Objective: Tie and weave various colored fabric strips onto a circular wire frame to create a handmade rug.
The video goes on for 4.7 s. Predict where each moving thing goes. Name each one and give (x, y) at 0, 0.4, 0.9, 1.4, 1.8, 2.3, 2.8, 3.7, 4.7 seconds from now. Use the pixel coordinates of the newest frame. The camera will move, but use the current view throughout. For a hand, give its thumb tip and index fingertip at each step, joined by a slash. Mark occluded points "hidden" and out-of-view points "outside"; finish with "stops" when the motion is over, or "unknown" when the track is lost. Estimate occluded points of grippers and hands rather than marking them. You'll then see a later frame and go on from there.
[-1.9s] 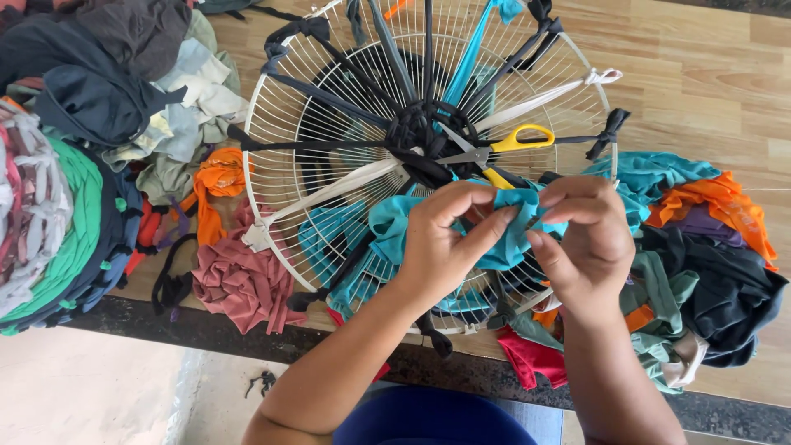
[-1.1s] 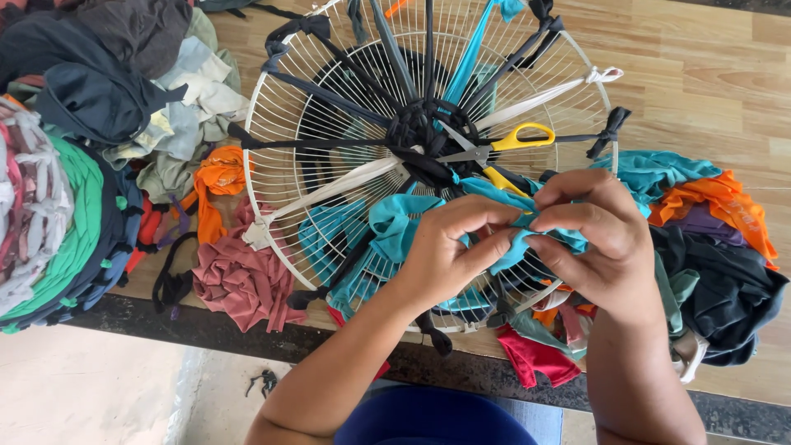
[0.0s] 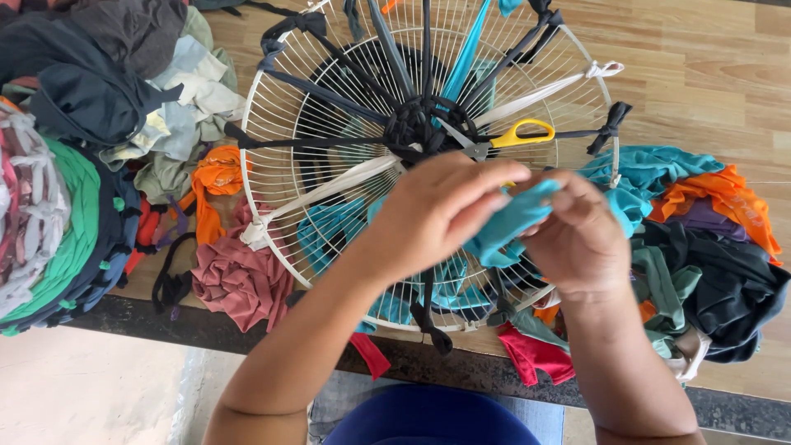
turquoise fabric strip: (509, 225) (518, 210) (446, 222) (478, 212) (527, 191) (457, 238) (471, 225) (496, 208) (489, 219)
left hand: (509, 207)/(519, 170) (398, 243)/(393, 234) (385, 205)/(380, 199) (461, 204)/(469, 168) (432, 216)/(433, 210) (407, 175)/(398, 215) (452, 200)/(447, 188) (480, 205)/(478, 161) (486, 213)/(484, 204)
right hand: (562, 197)/(544, 191) (635, 171)/(634, 165) (497, 219)/(492, 209) (521, 217)/(514, 206) (657, 163)/(649, 158) (549, 263)/(536, 248) (510, 258)/(509, 245) (509, 216)/(526, 206) (496, 254)/(506, 241)

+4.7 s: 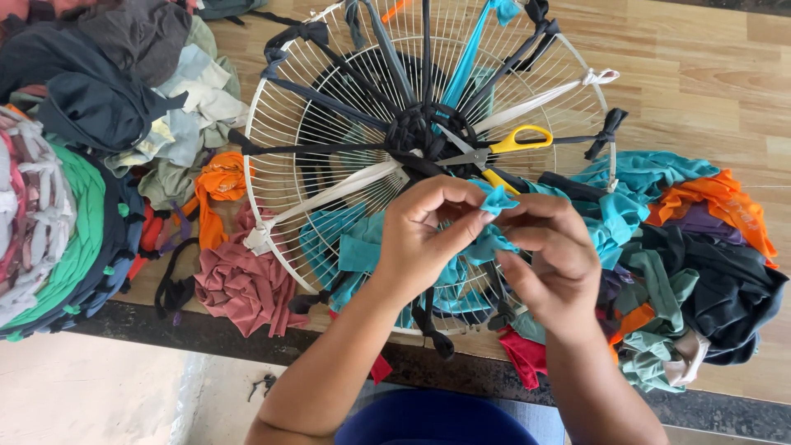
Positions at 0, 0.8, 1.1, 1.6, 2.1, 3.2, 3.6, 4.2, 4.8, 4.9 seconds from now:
turquoise fabric strip: (489, 222) (481, 222) (480, 222) (488, 231) (514, 223) (500, 227) (497, 224) (489, 237) stops
left hand: (487, 216)/(484, 207) (473, 218)/(478, 203) (472, 216)/(470, 199) (487, 230)/(486, 217) (456, 238)/(459, 203) (492, 236)/(490, 230) (491, 241)/(491, 232) (488, 247)/(475, 240) (475, 245)/(486, 234) (482, 255)/(486, 248)
right hand: (496, 257)/(506, 245) (484, 246)/(500, 236) (484, 248)/(494, 238) (488, 258)/(496, 242) (573, 205)/(574, 195) (515, 239)/(517, 220) (510, 238)/(509, 221) (500, 246)/(499, 235) (496, 266)/(500, 254) (507, 256)/(507, 246)

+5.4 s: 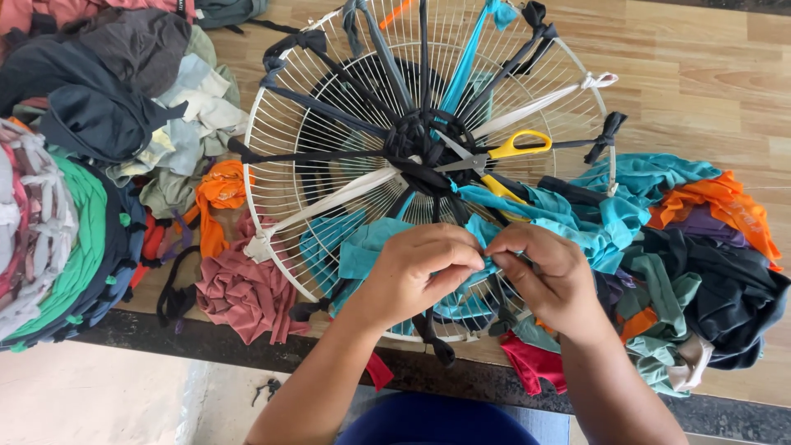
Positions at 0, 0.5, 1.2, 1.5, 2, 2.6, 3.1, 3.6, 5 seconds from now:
turquoise fabric strip: (482, 242) (482, 242) (495, 256) (492, 261) (500, 235) (503, 245) (508, 248) (507, 250) (480, 236)
left hand: (479, 274)/(479, 264) (474, 265)/(481, 252) (478, 269)/(482, 262) (479, 279)/(488, 270) (500, 258)/(487, 226) (494, 247)/(489, 242) (503, 260)/(495, 251) (501, 257)/(495, 245) (498, 208)/(494, 201)
right hand: (497, 259)/(497, 252) (495, 266)/(489, 250) (510, 270)/(498, 232) (504, 266)/(494, 251) (532, 224)/(525, 215) (515, 254)/(517, 240) (527, 256)/(525, 244) (523, 253)/(520, 245) (504, 259)/(494, 251)

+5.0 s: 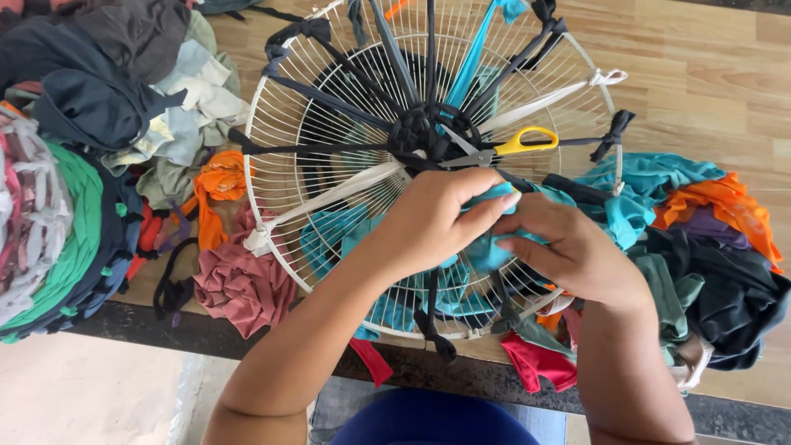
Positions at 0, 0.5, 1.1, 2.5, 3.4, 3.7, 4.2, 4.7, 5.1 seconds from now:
turquoise fabric strip: (489, 229) (465, 204) (519, 205) (518, 219) (516, 220) (517, 220) (516, 218) (557, 218) (561, 224)
left hand: (510, 200)/(506, 193) (482, 235)/(469, 228) (473, 235)/(463, 236) (488, 228)/(499, 213) (489, 262)/(505, 227) (490, 253)/(499, 233) (473, 250)/(472, 242) (465, 243)/(465, 241) (421, 184)/(415, 178)
right hand: (512, 252)/(503, 244) (492, 258)/(487, 239) (515, 242)/(517, 227) (499, 269)/(498, 258) (508, 281)/(505, 271) (515, 273)/(514, 263) (527, 260)/(517, 257) (731, 207)/(703, 205) (755, 203)/(727, 211)

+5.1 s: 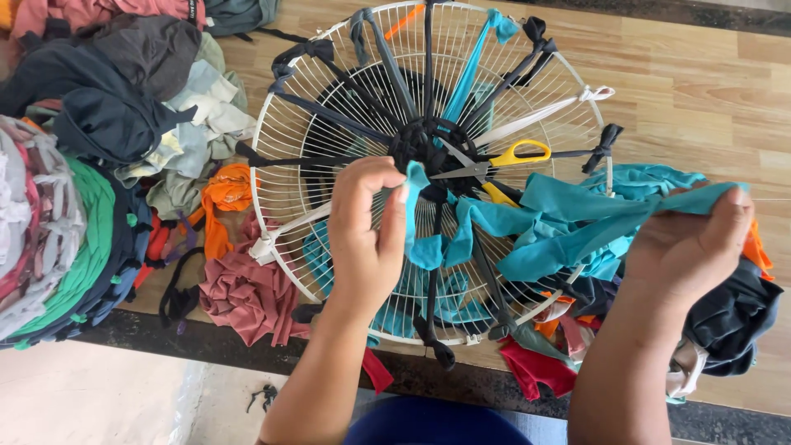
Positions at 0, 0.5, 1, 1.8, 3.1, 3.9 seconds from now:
turquoise fabric strip: (550, 227) (548, 204) (516, 224) (502, 241) (484, 252) (489, 251)
left hand: (412, 191)/(407, 185) (493, 248)/(492, 239) (463, 237)/(456, 233) (508, 252)/(499, 225) (477, 243)/(471, 234) (456, 261)/(453, 257)
right hand: (736, 203)/(710, 212) (733, 190)/(707, 189) (682, 171)/(657, 185) (524, 227)/(516, 223) (483, 249)/(501, 242) (656, 185)/(635, 190)

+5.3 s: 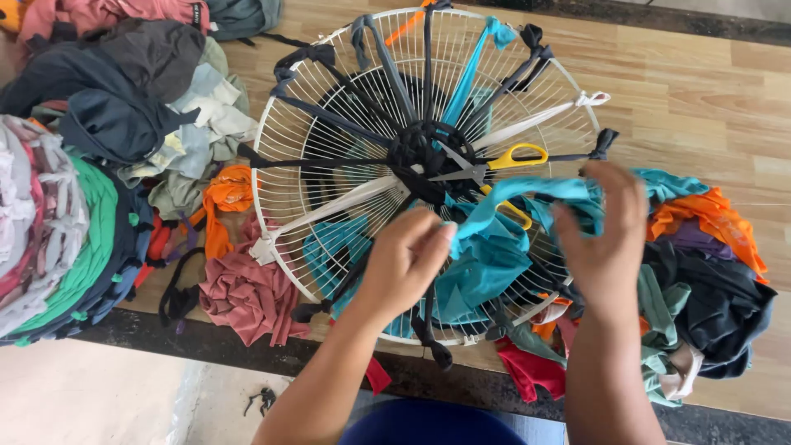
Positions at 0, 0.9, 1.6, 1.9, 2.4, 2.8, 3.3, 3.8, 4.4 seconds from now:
turquoise fabric strip: (484, 241) (470, 227) (485, 204) (525, 238) (501, 244) (488, 247) (491, 251) (494, 248) (490, 255)
left hand: (445, 226)/(435, 244) (455, 221)/(443, 225) (305, 185)/(313, 181) (492, 289)/(480, 273) (492, 238)/(487, 251) (460, 211)/(454, 246) (481, 232)/(461, 253) (475, 238)/(451, 261) (475, 231)/(450, 250)
right hand: (552, 211)/(578, 174) (474, 246)/(485, 210) (671, 187)/(643, 178) (611, 194)/(599, 190) (526, 240)/(533, 234) (530, 254)/(534, 253) (496, 255)/(515, 227) (520, 233)/(538, 197) (515, 269)/(522, 255)

